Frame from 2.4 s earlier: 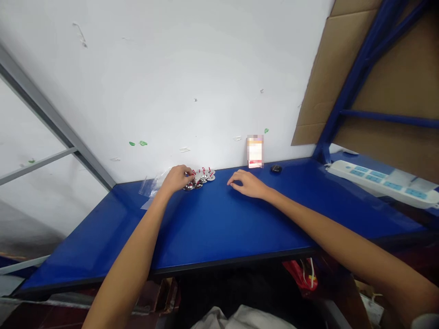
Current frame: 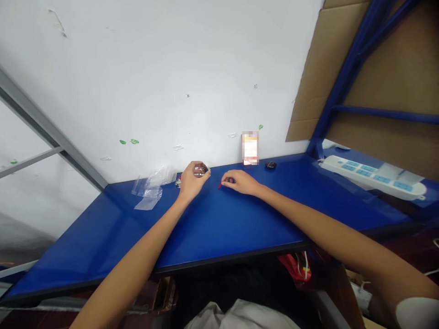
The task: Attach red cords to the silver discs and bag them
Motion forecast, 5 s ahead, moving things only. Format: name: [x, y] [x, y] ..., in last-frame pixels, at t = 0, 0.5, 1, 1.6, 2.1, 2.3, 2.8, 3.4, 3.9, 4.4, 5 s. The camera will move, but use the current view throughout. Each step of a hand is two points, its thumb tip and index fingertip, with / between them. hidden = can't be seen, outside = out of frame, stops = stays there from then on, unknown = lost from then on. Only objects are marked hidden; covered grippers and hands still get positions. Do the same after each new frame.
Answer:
silver disc: [200, 170] [206, 174] [219, 180] [237, 175] [239, 174] [239, 174] hidden hidden hidden hidden hidden
short red cord: [220, 186] [223, 193] stops
silver disc: hidden hidden hidden hidden hidden [200, 172] [219, 174] [218, 179] [212, 174] [220, 179] [237, 175]
short red cord: hidden hidden hidden hidden hidden hidden [222, 173] [222, 180] [221, 192] stops
left hand: [211, 172]/[205, 164] [216, 177]/[211, 169] [224, 187]/[225, 174] [194, 174]/[198, 172] [203, 177]/[205, 171] [205, 174]/[206, 165] [223, 179]/[223, 169] [221, 179]/[221, 174] [213, 174]/[212, 170] [221, 178]/[218, 176] [211, 175]/[211, 174]
right hand: [223, 184]/[223, 185] [226, 194]/[226, 194] [223, 180]/[224, 183] [241, 177]/[238, 177] [236, 176]/[234, 177] [234, 175]/[232, 176] [225, 176]/[222, 173] [225, 181]/[223, 179] [226, 192]/[223, 193] [225, 177]/[227, 182] [242, 170]/[247, 176]

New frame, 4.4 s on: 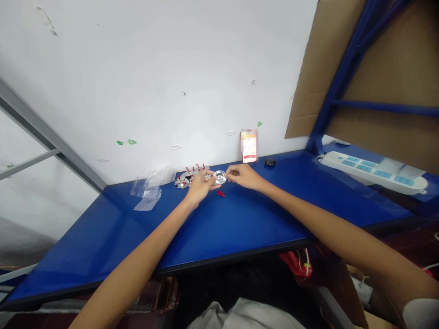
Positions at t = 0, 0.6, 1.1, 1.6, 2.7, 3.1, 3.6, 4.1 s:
silver disc: [219, 177] [236, 173] [236, 173] [236, 173] [236, 173] [236, 173] [236, 173] hidden
short red cord: hidden hidden hidden hidden [222, 180] [219, 192] [218, 195] [218, 196]
left hand: [221, 176]/[217, 175] [211, 173]/[211, 173] [196, 172]/[200, 171] [213, 179]/[213, 172] [209, 170]/[213, 166] [210, 172]/[215, 170] [210, 173]/[216, 172] [218, 173]/[216, 173]
right hand: [225, 176]/[227, 180] [241, 168]/[246, 174] [240, 174]/[244, 176] [239, 167]/[243, 170] [224, 183]/[224, 181] [220, 195]/[221, 190] [222, 196]/[218, 197] [222, 176]/[225, 176]

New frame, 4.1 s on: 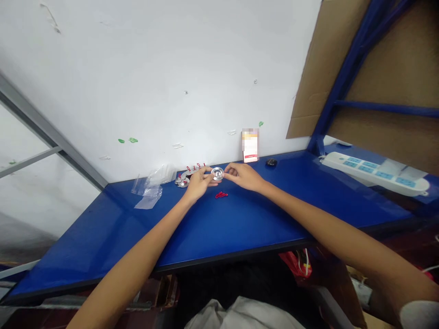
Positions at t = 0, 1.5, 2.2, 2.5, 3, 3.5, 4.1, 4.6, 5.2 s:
silver disc: [217, 174] [235, 173] hidden hidden hidden hidden hidden hidden hidden
silver disc: hidden hidden [216, 177] [218, 178] [221, 181] [202, 169] [216, 176] [235, 174] [235, 174]
short red cord: hidden hidden [220, 174] [222, 177] [223, 181] [219, 192] [220, 193] hidden hidden
left hand: [218, 173]/[216, 172] [181, 174]/[181, 172] [220, 177]/[218, 176] [221, 175]/[219, 177] [223, 180]/[226, 177] [211, 169]/[208, 164] [223, 182]/[220, 172] [212, 173]/[213, 167] [178, 167]/[181, 167]
right hand: [223, 176]/[225, 175] [241, 162]/[245, 171] [224, 176]/[218, 174] [224, 179]/[222, 178] [225, 182]/[223, 180] [222, 191]/[221, 192] [221, 178]/[222, 179] [240, 167]/[239, 168] [236, 169]/[236, 171]

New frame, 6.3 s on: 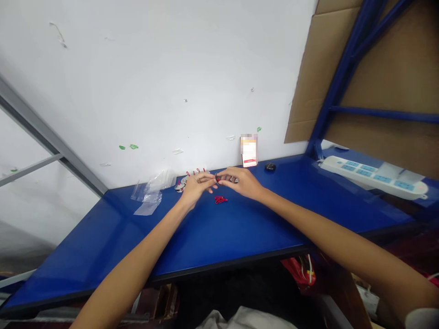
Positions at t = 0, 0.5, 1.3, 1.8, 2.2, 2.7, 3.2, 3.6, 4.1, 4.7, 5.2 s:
silver disc: [213, 180] [219, 182] [210, 180] [229, 176] [236, 178] [236, 178] [236, 178] hidden hidden hidden hidden
short red cord: [217, 178] [222, 183] [221, 198] hidden hidden hidden hidden hidden hidden hidden hidden
silver disc: hidden hidden hidden hidden hidden hidden [179, 185] [205, 174] [219, 179] [205, 171] [207, 175]
short red cord: hidden hidden hidden hidden hidden hidden hidden [205, 171] [222, 179] [223, 185] [221, 199]
left hand: [218, 180]/[216, 179] [222, 179]/[225, 179] [211, 177]/[213, 178] [212, 173]/[215, 175] [201, 175]/[205, 174] [178, 179]/[182, 175] [179, 182]/[181, 183] [204, 171]/[201, 173] [219, 179]/[216, 180] [211, 171]/[209, 167] [216, 175]/[211, 172]
right hand: [221, 182]/[216, 177] [224, 184]/[223, 183] [222, 187]/[219, 189] [233, 173]/[235, 178] [237, 172]/[245, 180] [238, 169]/[247, 178] [234, 172]/[243, 181] [224, 181]/[220, 180] [224, 184]/[223, 182] [228, 191]/[227, 189] [224, 190]/[222, 186]

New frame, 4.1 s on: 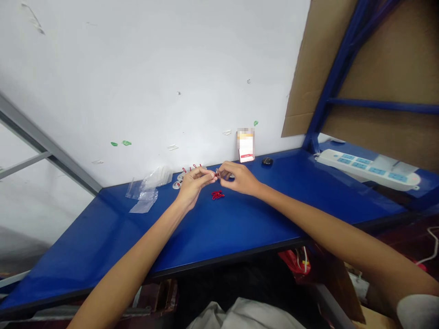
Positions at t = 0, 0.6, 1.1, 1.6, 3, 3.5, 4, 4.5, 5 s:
silver disc: [215, 175] [201, 167] [203, 171] [218, 166] [232, 174] stops
short red cord: [218, 175] [219, 181] [218, 195] hidden hidden hidden hidden hidden hidden
left hand: [215, 175]/[212, 176] [207, 167]/[205, 163] [212, 171]/[207, 168] [211, 168]/[213, 168] [208, 175]/[211, 175] [209, 175]/[212, 176] [207, 173]/[209, 177] [187, 171]/[190, 170] [187, 177]/[192, 171]
right hand: [221, 180]/[219, 178] [225, 187]/[224, 184] [220, 186]/[219, 182] [222, 170]/[218, 169] [249, 130]/[254, 131] [250, 135]/[253, 132] [250, 136]/[253, 132] [258, 128]/[262, 130] [236, 182]/[237, 185]

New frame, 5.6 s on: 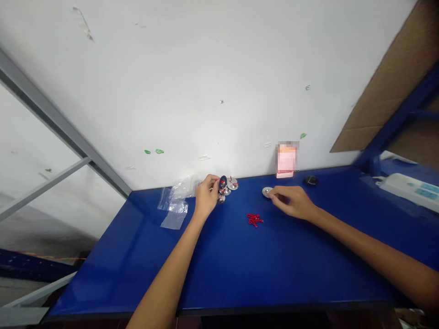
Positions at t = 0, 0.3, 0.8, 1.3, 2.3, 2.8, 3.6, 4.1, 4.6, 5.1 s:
silver disc: [223, 183] [241, 191] [249, 197] [240, 193] [258, 193] [269, 193] stops
short red cord: [224, 185] [246, 190] [254, 198] [255, 199] [257, 219] hidden hidden hidden hidden hidden
left hand: [221, 181]/[222, 181] [245, 192]/[244, 190] [248, 190]/[249, 194] [241, 193]/[236, 193] [251, 192]/[247, 191] [229, 186]/[229, 186] [227, 190]/[218, 179] [228, 191]/[219, 180] [228, 193]/[219, 181] [225, 190]/[218, 178]
right hand: [272, 198]/[270, 200] [255, 198]/[246, 190] [257, 200]/[254, 199] [258, 205]/[255, 203] [265, 192]/[269, 197] [275, 188]/[284, 194] [292, 144]/[297, 144] [293, 148]/[298, 144] stops

